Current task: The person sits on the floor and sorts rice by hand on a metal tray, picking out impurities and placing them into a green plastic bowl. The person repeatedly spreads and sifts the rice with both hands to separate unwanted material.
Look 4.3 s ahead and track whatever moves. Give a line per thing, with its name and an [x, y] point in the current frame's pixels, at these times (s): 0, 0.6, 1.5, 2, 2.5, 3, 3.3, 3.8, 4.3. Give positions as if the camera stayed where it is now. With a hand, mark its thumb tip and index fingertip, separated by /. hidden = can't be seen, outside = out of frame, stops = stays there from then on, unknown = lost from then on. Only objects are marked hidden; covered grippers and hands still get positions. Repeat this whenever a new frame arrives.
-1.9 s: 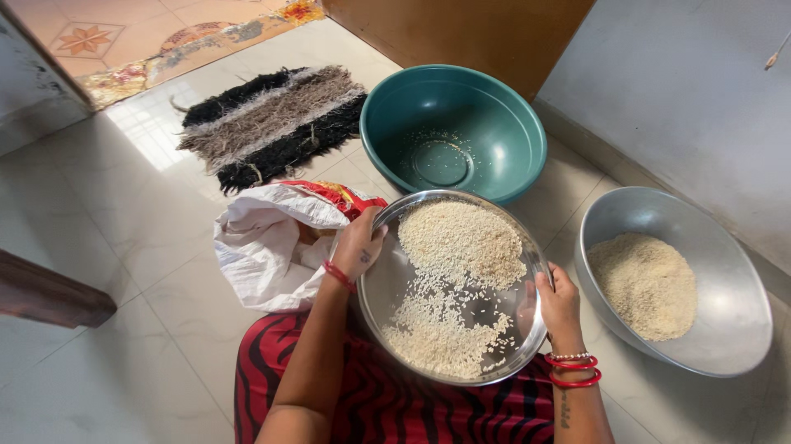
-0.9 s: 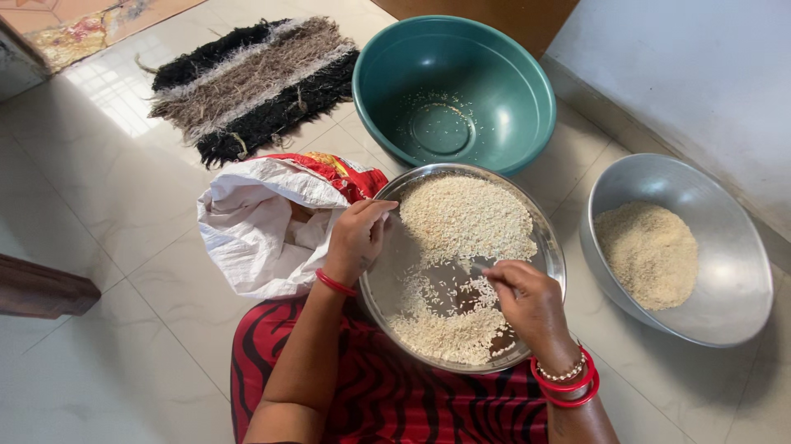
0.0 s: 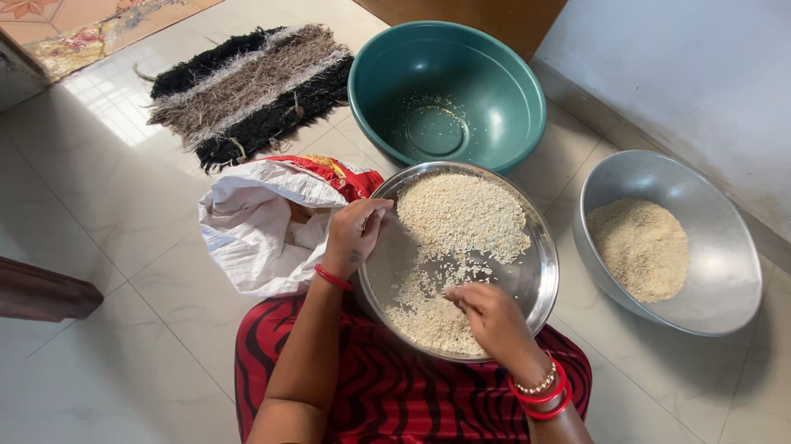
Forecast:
right hand: [464, 302]/[449, 294] [436, 292]/[433, 292] [436, 278]/[439, 283] [478, 208]/[478, 203] [437, 285]/[432, 289] [447, 279]/[442, 285] [436, 275]/[436, 276] [448, 272]/[448, 273] [449, 275]/[460, 288]

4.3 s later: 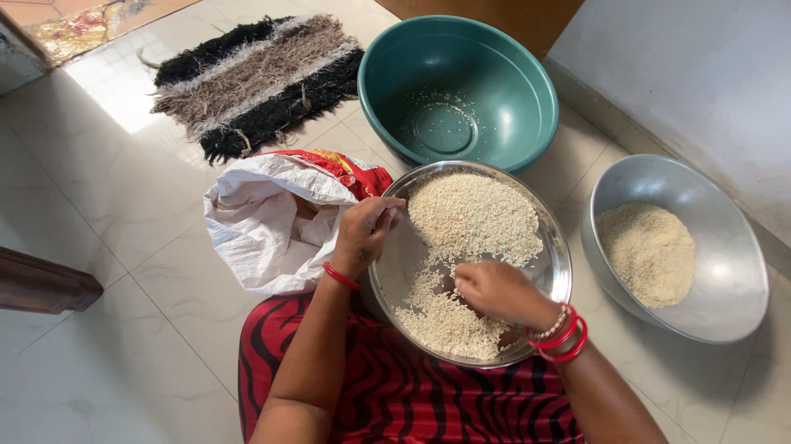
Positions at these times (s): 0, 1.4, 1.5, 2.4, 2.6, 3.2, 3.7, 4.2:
right hand: [460, 273]/[471, 287] [529, 291]/[516, 279] [535, 291]/[520, 278] [542, 302]/[523, 296] [522, 298]/[518, 285] [523, 287]/[507, 279] [541, 293]/[522, 282] [528, 307]/[518, 304]

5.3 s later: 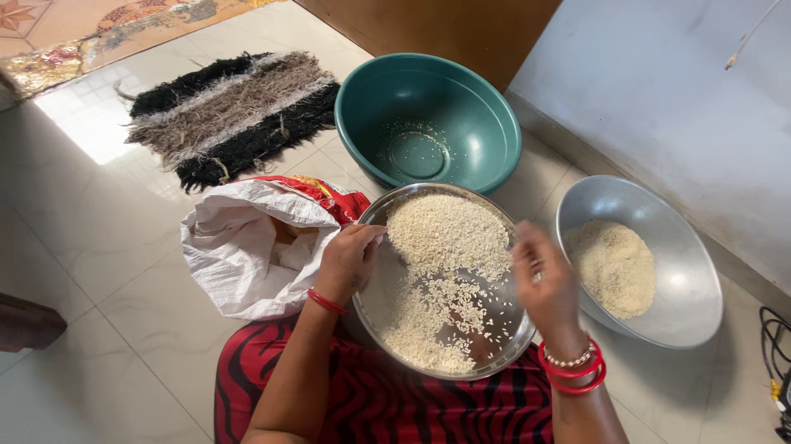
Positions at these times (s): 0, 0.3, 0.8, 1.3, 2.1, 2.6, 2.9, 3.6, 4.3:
right hand: [510, 254]/[512, 236] [466, 306]/[448, 289] [429, 304]/[408, 295] [399, 347]/[399, 326] [480, 291]/[460, 283] [481, 297]/[466, 289] [463, 301]/[441, 290] [417, 292]/[395, 288] [422, 244]/[426, 247]

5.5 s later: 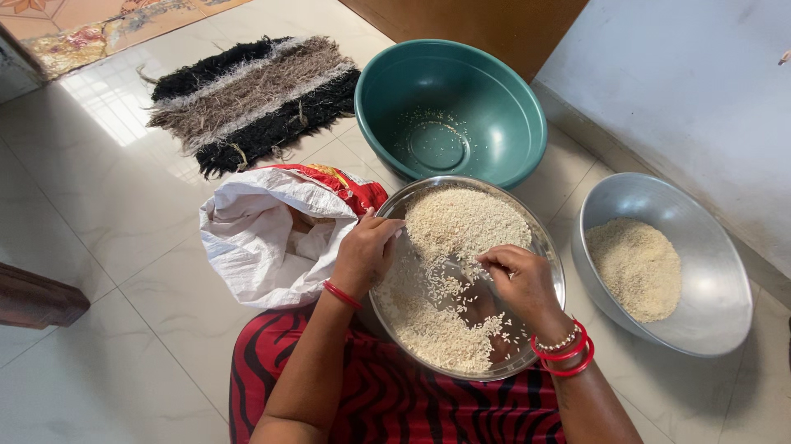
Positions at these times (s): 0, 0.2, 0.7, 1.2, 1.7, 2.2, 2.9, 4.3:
left hand: [396, 231]/[402, 224] [395, 232]/[402, 224] [396, 232]/[401, 224] [394, 232]/[401, 222] [395, 233]/[401, 222] [387, 223]/[391, 212] stops
right hand: [493, 265]/[481, 260] [492, 275]/[476, 269] [457, 284]/[455, 284] [452, 264]/[451, 265] [448, 267]/[456, 268] [480, 250]/[475, 247] [437, 270]/[428, 263] [449, 265]/[447, 266]

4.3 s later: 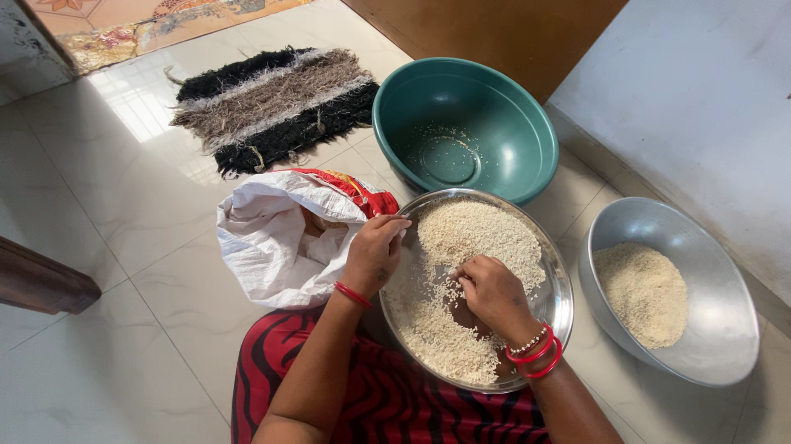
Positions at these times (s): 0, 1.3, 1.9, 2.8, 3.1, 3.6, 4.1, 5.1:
right hand: [462, 278]/[460, 280] [454, 284]/[461, 285] [468, 274]/[463, 279] [457, 281]/[463, 282] [503, 221]/[496, 214] [460, 282]/[453, 285] [459, 280]/[454, 284] [444, 279]/[451, 281]

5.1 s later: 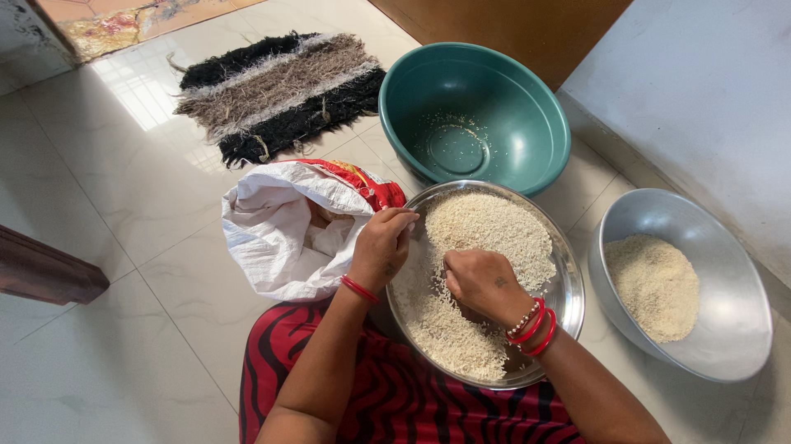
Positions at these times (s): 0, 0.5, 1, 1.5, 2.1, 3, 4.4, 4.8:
right hand: [451, 271]/[458, 273] [485, 257]/[477, 255] [452, 302]/[444, 305] [457, 297]/[452, 302] [451, 274]/[457, 272] [470, 330]/[462, 332] [495, 304]/[489, 305] [491, 303]/[489, 305]

